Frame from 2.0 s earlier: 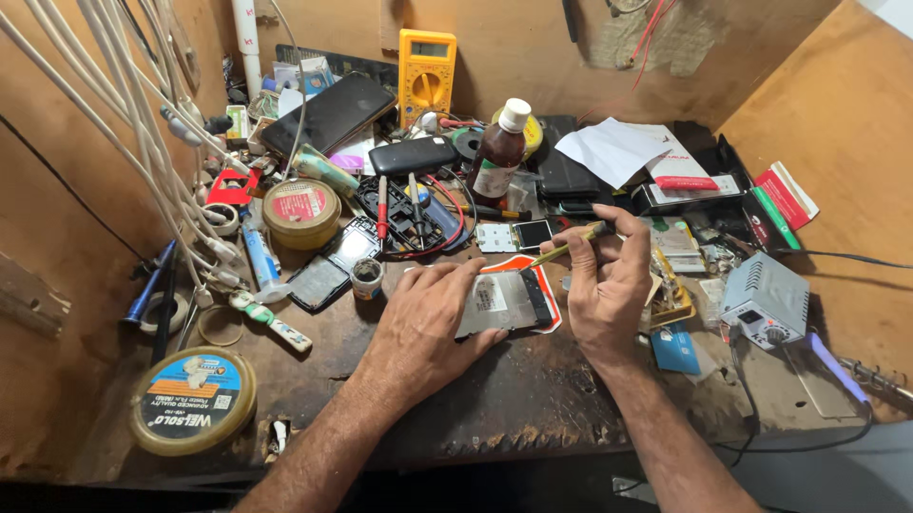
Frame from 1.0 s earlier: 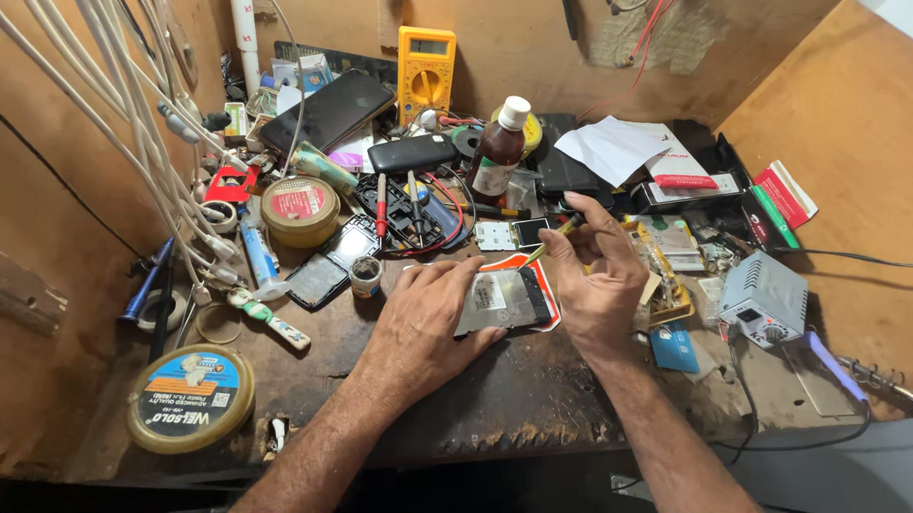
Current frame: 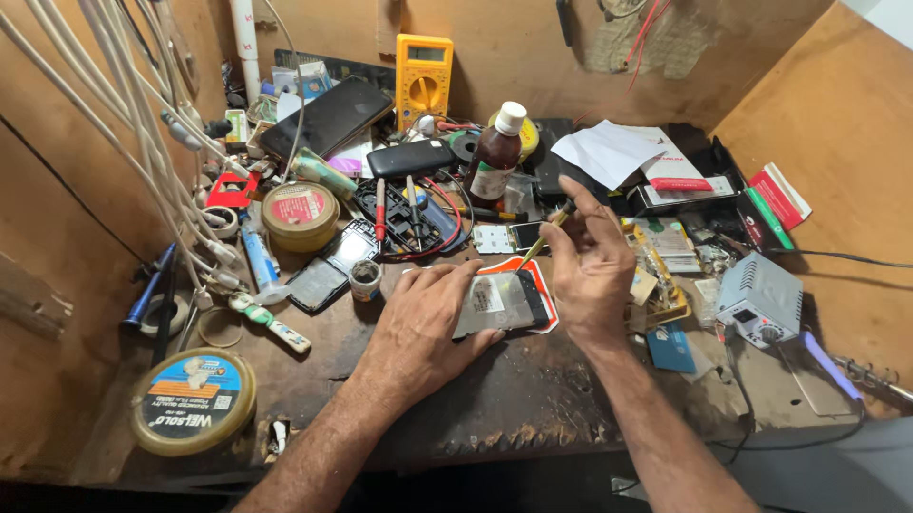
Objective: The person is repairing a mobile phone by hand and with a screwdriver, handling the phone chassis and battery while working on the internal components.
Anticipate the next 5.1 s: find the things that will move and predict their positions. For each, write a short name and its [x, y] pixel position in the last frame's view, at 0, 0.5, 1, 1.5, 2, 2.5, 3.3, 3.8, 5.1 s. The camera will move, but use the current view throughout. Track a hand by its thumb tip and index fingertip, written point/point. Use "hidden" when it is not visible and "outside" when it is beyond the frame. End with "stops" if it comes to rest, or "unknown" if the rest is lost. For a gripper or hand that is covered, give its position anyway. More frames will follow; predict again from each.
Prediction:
yellow precision screwdriver: [546, 237] [562, 230] [615, 245] [640, 245] [650, 251] [597, 245] [581, 251] [573, 253] [571, 264]
opened smartphone chassis: [482, 305] [479, 305] [456, 304] [456, 304] [456, 304] [488, 300] stops
left hand: [494, 339]/[476, 261] [491, 339]/[471, 261] [540, 301]/[543, 242] [561, 280]/[568, 241] [558, 280]/[566, 224] [504, 330]/[487, 255] [500, 334]/[480, 252] stops
right hand: [542, 226]/[563, 180] [566, 226]/[591, 177] [618, 239]/[653, 191] [644, 239]/[684, 195] [657, 247]/[700, 205] [601, 235]/[631, 199] [585, 249]/[610, 212] [567, 250]/[595, 212] [550, 267]/[551, 257]

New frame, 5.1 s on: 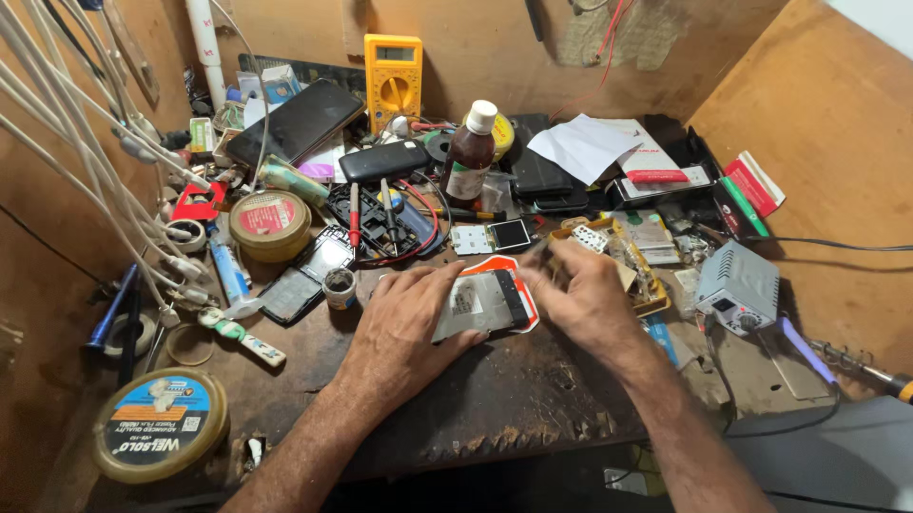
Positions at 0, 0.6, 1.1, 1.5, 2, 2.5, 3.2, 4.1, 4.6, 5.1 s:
yellow precision screwdriver: [549, 265] [526, 277] [521, 282] [564, 288] [558, 286] [539, 293] [556, 286] [569, 270] [548, 271] [538, 280]
left hand: [478, 341]/[455, 263] [476, 340]/[456, 259] [477, 342]/[457, 265] [479, 342]/[454, 267] [480, 343]/[454, 266] [478, 342]/[455, 265] [479, 341]/[454, 264] [475, 337]/[447, 249] [452, 348]/[433, 255] [461, 351]/[428, 255]
right hand: [528, 269]/[529, 259] [511, 285]/[522, 280] [523, 291]/[530, 281] [558, 291]/[565, 288] [540, 299]/[547, 301] [522, 303]/[540, 300] [561, 297]/[566, 283] [564, 263]/[564, 249] [546, 271]/[576, 221] [537, 278]/[568, 227]

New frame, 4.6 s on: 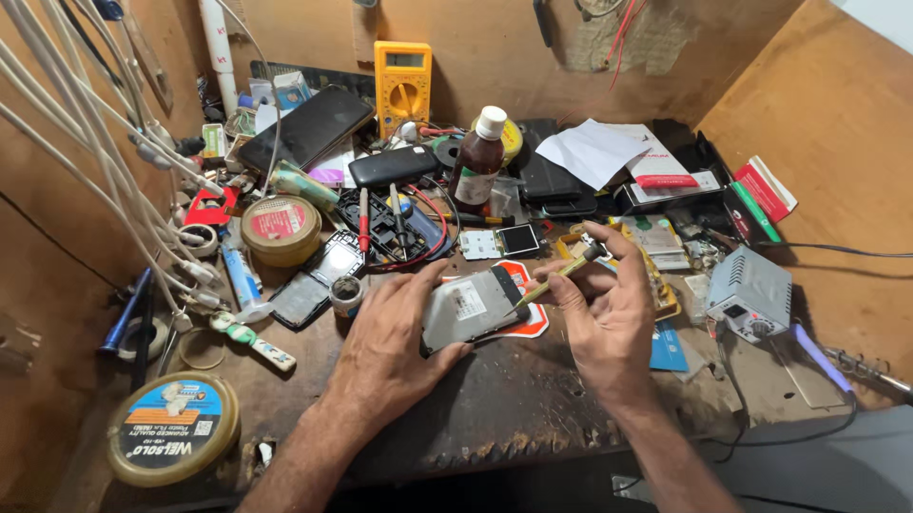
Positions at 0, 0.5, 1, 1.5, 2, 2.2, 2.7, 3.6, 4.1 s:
yellow precision screwdriver: [556, 276] [546, 285] [533, 255] [504, 256] [529, 250] [529, 251] [535, 249] [475, 259] [466, 258]
left hand: [460, 353]/[441, 259] [468, 356]/[436, 260] [467, 364]/[441, 266] [466, 363]/[440, 268] [466, 362]/[442, 268] [468, 363]/[440, 270] [468, 364]/[437, 263] [455, 362]/[407, 263] [455, 366]/[406, 264]
right hand: [554, 276]/[585, 226] [546, 283]/[577, 232] [532, 254]/[561, 210] [504, 253]/[527, 207] [525, 243]/[556, 199] [523, 247]/[551, 204] [528, 246]/[563, 204] [468, 257]/[492, 208] [458, 259]/[483, 211]

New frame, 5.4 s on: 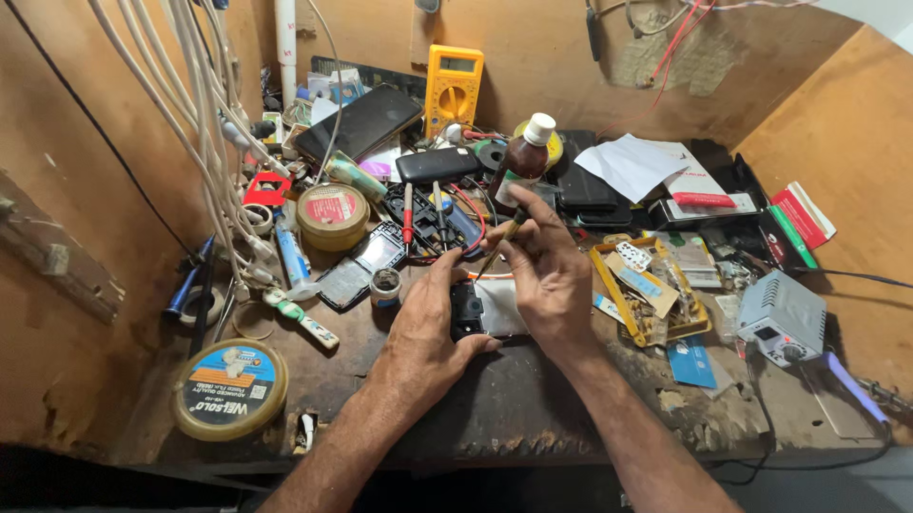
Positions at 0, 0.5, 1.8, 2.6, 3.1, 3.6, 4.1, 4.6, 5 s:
yellow precision screwdriver: [499, 244] [501, 244] [500, 238] [496, 269] [480, 265] [476, 265] [506, 257] [605, 280] [621, 258]
opened smartphone chassis: [502, 306] [503, 309] [502, 308] [489, 311] [484, 314] [489, 315] [500, 311] [519, 309] [517, 308]
right hand: [494, 248]/[510, 193] [491, 244]/[512, 191] [488, 241]/[513, 183] [482, 279]/[490, 275] [475, 281]/[484, 270] [480, 278]/[468, 253] [499, 271]/[505, 258] [600, 298]/[612, 290] [604, 268]/[597, 260]

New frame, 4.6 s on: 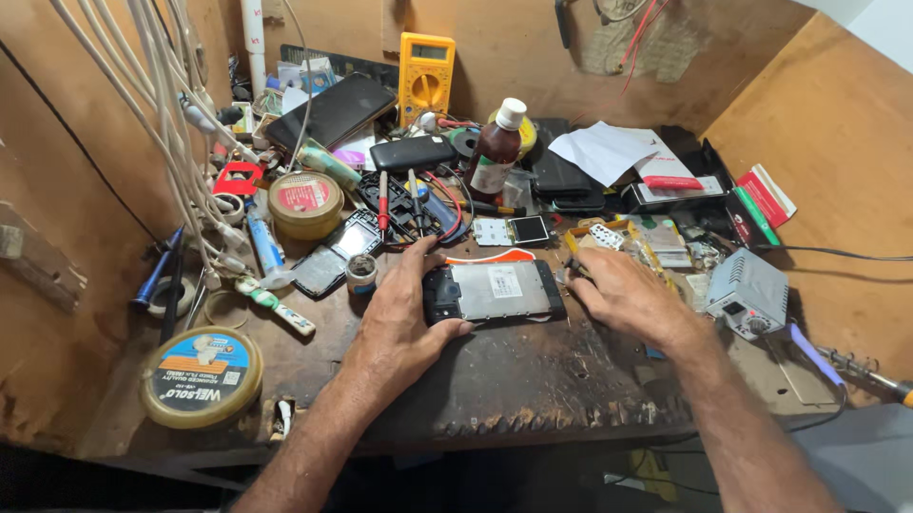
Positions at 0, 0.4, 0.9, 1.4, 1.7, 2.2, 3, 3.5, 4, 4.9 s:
yellow precision screwdriver: [578, 262] [591, 240] [522, 251] [492, 262] [490, 264] [478, 254] [488, 231] [490, 229] [496, 230] [496, 237]
opened smartphone chassis: [494, 291] [492, 289] [483, 288] [479, 288] [477, 288] [478, 287] [486, 271] stops
left hand: [467, 329]/[432, 238] [468, 327]/[430, 237] [457, 320]/[430, 235] [459, 322]/[429, 238] [457, 321]/[429, 236] [461, 318]/[435, 233] [467, 303]/[450, 219] [475, 303]/[460, 215] [475, 305]/[465, 212] [469, 304]/[454, 213]
right hand: [573, 280]/[585, 272] [576, 250]/[569, 243] [515, 251]/[521, 225] [489, 263]/[512, 221] [482, 265]/[508, 219] [468, 269]/[486, 203] [482, 239]/[498, 179] [477, 231]/[492, 179] [477, 238]/[498, 183] [484, 237]/[504, 186]

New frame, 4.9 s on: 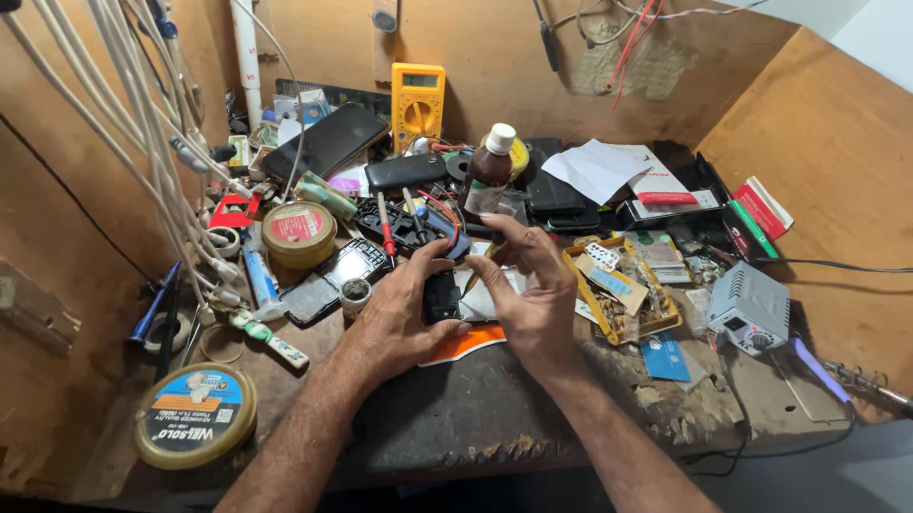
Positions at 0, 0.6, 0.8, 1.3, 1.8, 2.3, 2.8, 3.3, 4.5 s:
yellow precision screwdriver: [484, 264] [504, 244] [486, 267] [461, 284] [457, 282] [521, 267] [510, 271] [491, 286] [494, 281]
opened smartphone chassis: [484, 295] [480, 296] [473, 298] [450, 299] [446, 299] [479, 296] stops
right hand: [472, 265]/[489, 214] [499, 249]/[516, 191] [471, 281]/[470, 263] [458, 301]/[461, 292] [462, 300]/[465, 288] [499, 279]/[503, 274] [509, 262]/[522, 233] [489, 286]/[510, 245] [490, 281]/[516, 233]

